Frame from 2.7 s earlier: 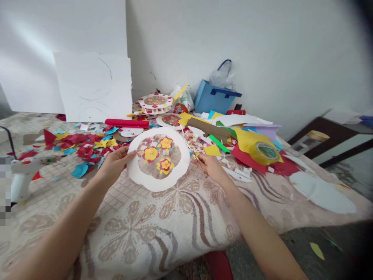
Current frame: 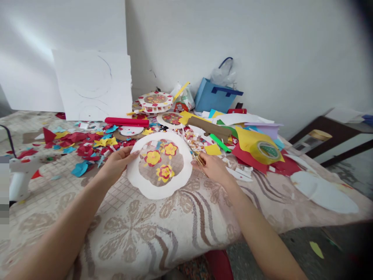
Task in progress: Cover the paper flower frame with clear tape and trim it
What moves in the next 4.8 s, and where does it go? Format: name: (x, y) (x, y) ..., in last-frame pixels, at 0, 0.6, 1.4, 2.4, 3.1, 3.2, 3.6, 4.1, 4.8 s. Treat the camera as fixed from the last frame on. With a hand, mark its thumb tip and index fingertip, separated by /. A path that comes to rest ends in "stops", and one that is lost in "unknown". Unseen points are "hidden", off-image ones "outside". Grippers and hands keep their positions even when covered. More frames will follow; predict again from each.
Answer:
white paper flower frame with yellow and red flowers: (160, 165) (160, 165) (160, 167) (160, 170) (158, 175) (158, 176) (158, 177) (157, 190) (157, 190)
gold-handled scissors: (196, 156) (196, 156) (196, 156) (201, 155) (202, 162) (202, 163) (203, 162) (200, 161) (200, 160)
left hand: (142, 155)/(143, 149) (142, 154)/(143, 148) (143, 155)/(144, 150) (144, 156)/(145, 150) (144, 156)/(144, 149) (144, 156)/(145, 149) (144, 156)/(145, 150) (157, 155)/(156, 148) (183, 151)/(185, 146)
right hand: (190, 162)/(201, 165) (191, 160)/(200, 163) (190, 163)/(201, 164) (196, 158)/(204, 163) (195, 166)/(207, 169) (195, 167)/(207, 170) (196, 163)/(207, 168) (205, 157)/(202, 175) (210, 152)/(206, 178)

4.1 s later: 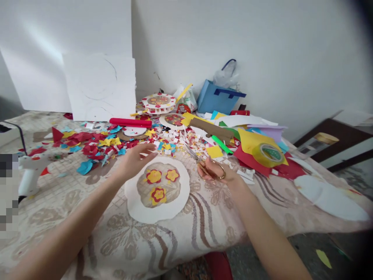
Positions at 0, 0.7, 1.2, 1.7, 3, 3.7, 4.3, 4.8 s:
gold-handled scissors: (201, 163) (201, 162) (202, 159) (204, 154) (217, 144) (214, 143) (217, 142) (205, 154)
left hand: (159, 155)/(158, 149) (185, 152)/(186, 147) (184, 145)/(182, 145) (193, 144)/(193, 142) (190, 146)/(190, 149) (189, 147)/(190, 148) unknown
right hand: (207, 158)/(203, 176) (211, 154)/(207, 179) (212, 152)/(207, 176) (213, 147)/(207, 168) (230, 140)/(218, 161) (225, 141)/(209, 156) (229, 139)/(212, 155) (205, 151)/(200, 162)

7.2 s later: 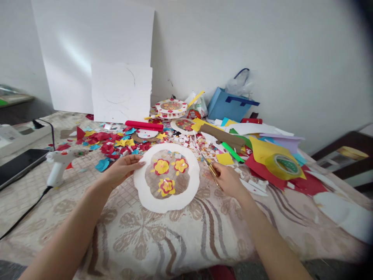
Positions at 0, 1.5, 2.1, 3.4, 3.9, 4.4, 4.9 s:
gold-handled scissors: (211, 166) (206, 167) (208, 167) (206, 169) (211, 164) (227, 153) (230, 152)
left hand: (146, 164)/(144, 161) (160, 161)/(159, 158) (197, 154)/(196, 157) (192, 152)/(191, 155) (191, 151)/(191, 153) (203, 157)/(203, 160) (206, 160)/(212, 163)
right hand: (204, 171)/(214, 176) (203, 170)/(207, 179) (204, 171)/(207, 179) (201, 174)/(210, 181) (209, 164)/(210, 174) (229, 151)/(222, 164) (231, 150)/(225, 163)

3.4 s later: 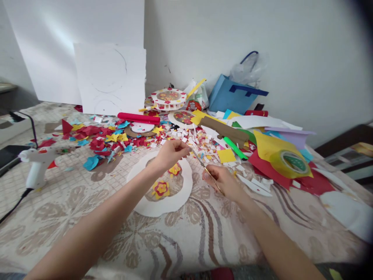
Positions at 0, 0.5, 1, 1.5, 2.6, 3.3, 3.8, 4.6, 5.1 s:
gold-handled scissors: (206, 168) (212, 163) (231, 151) (234, 150) (237, 151) (234, 151) (231, 150) (233, 151) (230, 151)
left hand: (191, 150)/(189, 153) (190, 148)/(190, 151) (203, 154)/(203, 158) (206, 157)/(212, 160) (216, 159)/(217, 161) (215, 158)/(220, 158) (218, 155)/(221, 159) (216, 157)/(221, 158) (215, 156)/(222, 155)
right hand: (201, 174)/(211, 181) (210, 164)/(210, 173) (233, 150)/(224, 163) (236, 148)/(227, 162) (234, 147)/(228, 160) (228, 150)/(227, 160) (222, 157)/(222, 158) (225, 160)/(224, 158) (223, 161)/(222, 159)

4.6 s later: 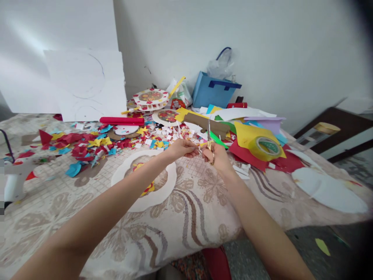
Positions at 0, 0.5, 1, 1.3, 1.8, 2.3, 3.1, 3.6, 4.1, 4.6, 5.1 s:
gold-handled scissors: (210, 142) (207, 143) (201, 147) (199, 148) (205, 145) (204, 146) (202, 146) (190, 148) (191, 150) (195, 150) (198, 149)
left hand: (196, 150)/(200, 150) (195, 149)/(201, 147) (194, 150)/(198, 148) (192, 152)/(198, 150) (185, 148)/(186, 145) (142, 149)/(142, 147) (113, 173)/(112, 169) (113, 172)/(113, 168) (113, 173)/(113, 170) (112, 173)/(113, 170) (111, 174)/(112, 171)
right hand: (203, 151)/(203, 150) (201, 152)/(201, 150) (198, 155)/(200, 154) (197, 154)/(200, 155) (200, 152)/(204, 154) (200, 153)/(201, 154) (194, 153)/(197, 154) (195, 154)/(195, 151) (194, 155)/(196, 152) (196, 157)/(198, 156) (193, 155)/(194, 156)

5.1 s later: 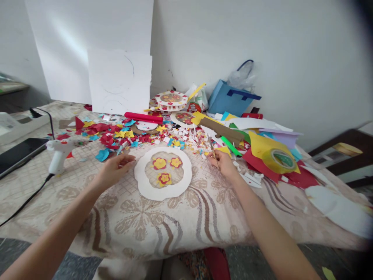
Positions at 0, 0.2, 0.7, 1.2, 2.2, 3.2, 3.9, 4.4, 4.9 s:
gold-handled scissors: (213, 152) (212, 151) (208, 151) (207, 152) (208, 152) (213, 150) (208, 150) (206, 150) (208, 152)
left hand: (136, 163)/(135, 161) (136, 163)/(135, 161) (137, 163)/(135, 161) (136, 163)/(135, 161) (135, 163)/(135, 161) (136, 164)/(135, 161) (135, 164)/(135, 161) (134, 163)/(134, 160) (182, 165)/(186, 163)

